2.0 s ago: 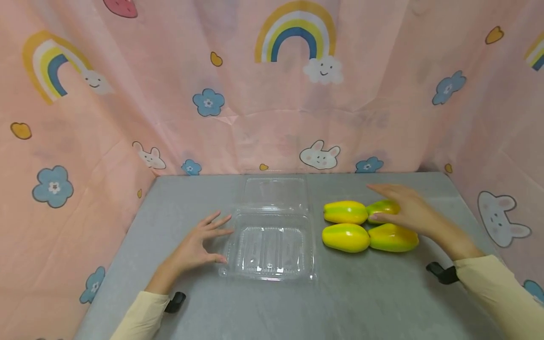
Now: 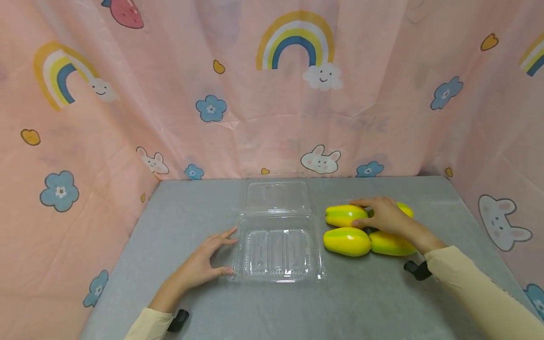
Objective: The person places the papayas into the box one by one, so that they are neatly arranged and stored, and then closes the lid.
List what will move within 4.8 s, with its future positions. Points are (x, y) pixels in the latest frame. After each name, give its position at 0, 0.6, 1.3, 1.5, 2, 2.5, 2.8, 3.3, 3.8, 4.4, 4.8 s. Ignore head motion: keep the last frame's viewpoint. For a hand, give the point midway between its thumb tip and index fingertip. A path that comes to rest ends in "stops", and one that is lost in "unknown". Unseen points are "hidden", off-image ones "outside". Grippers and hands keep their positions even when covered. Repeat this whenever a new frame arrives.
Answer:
yellow-green papaya: (347, 216) (347, 215) (345, 213) (346, 212) (345, 208) (337, 207) (332, 206) (319, 209) (300, 211) (281, 212) (270, 217)
right hand: (357, 212) (357, 210) (357, 209) (356, 208) (355, 205) (350, 204) (345, 204) (331, 207) (313, 208) (294, 208) (282, 213)

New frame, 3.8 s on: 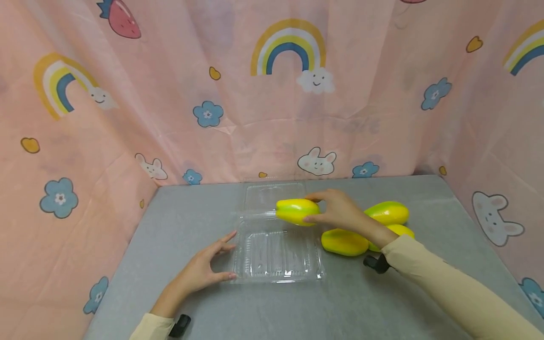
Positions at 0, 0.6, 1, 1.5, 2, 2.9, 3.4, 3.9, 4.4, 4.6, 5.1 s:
yellow-green papaya: (298, 212) (279, 213) (267, 218) (257, 223) (255, 229) (255, 232) stops
right hand: (310, 208) (291, 209) (279, 214) (269, 219) (267, 224) (268, 228) (268, 230) (269, 232) stops

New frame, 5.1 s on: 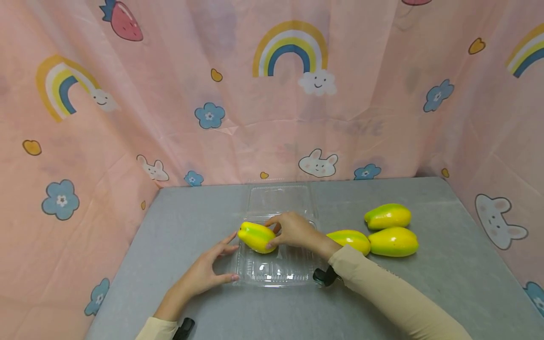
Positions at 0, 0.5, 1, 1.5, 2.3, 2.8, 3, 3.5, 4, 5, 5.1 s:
yellow-green papaya: (351, 241) (351, 241) (351, 241) (351, 241) (351, 241) (346, 243) (346, 243) (346, 243) (346, 243) (347, 228) (346, 227)
right hand: (272, 236) (274, 235) (282, 228) (311, 220) (351, 229) (356, 235) (356, 237) (356, 239) (356, 239) (360, 225) (358, 223)

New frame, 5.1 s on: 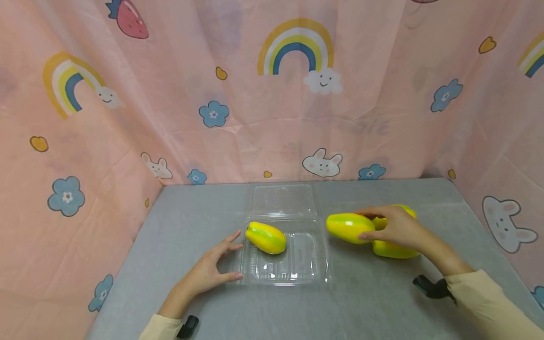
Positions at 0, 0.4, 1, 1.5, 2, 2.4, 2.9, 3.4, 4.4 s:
yellow-green papaya: (351, 228) (339, 223) (318, 222) (306, 225) (302, 229) (300, 230) (300, 228) (299, 229) (293, 239)
right hand: (363, 224) (352, 220) (329, 218) (317, 223) (313, 225) (312, 227) (312, 226) (312, 228) (311, 234)

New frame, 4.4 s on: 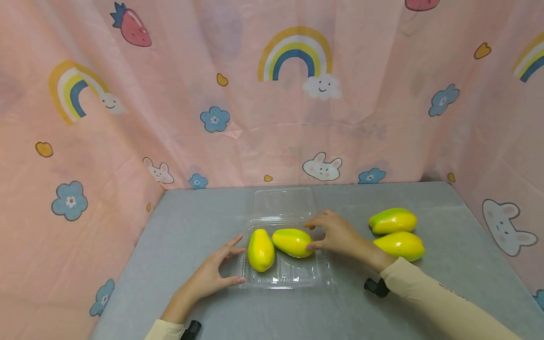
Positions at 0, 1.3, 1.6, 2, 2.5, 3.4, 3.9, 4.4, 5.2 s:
yellow-green papaya: (400, 246) (400, 246) (400, 246) (397, 246) (399, 246) (387, 240) (366, 233) (332, 235) (295, 259)
right hand: (311, 237) (383, 234) (406, 240) (412, 244) (414, 244) (403, 237) (382, 229) (348, 231) (310, 256)

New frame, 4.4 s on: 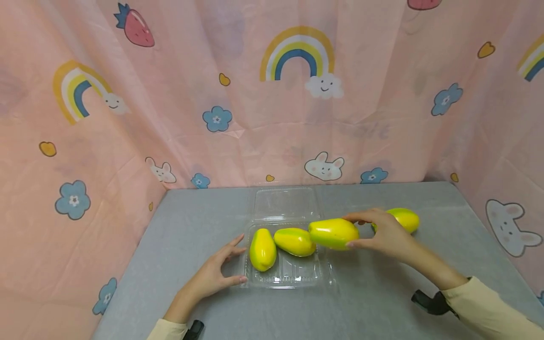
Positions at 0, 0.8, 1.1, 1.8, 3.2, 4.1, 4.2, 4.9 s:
yellow-green papaya: (334, 234) (297, 259) (300, 260) (303, 262) (301, 266) stops
left hand: (255, 257) (255, 257) (255, 257) (256, 261) (254, 256) (258, 255) (259, 252) (268, 243)
right hand: (350, 231) (312, 256) (315, 257) (318, 259) (317, 260) (329, 237) (329, 238) (332, 250)

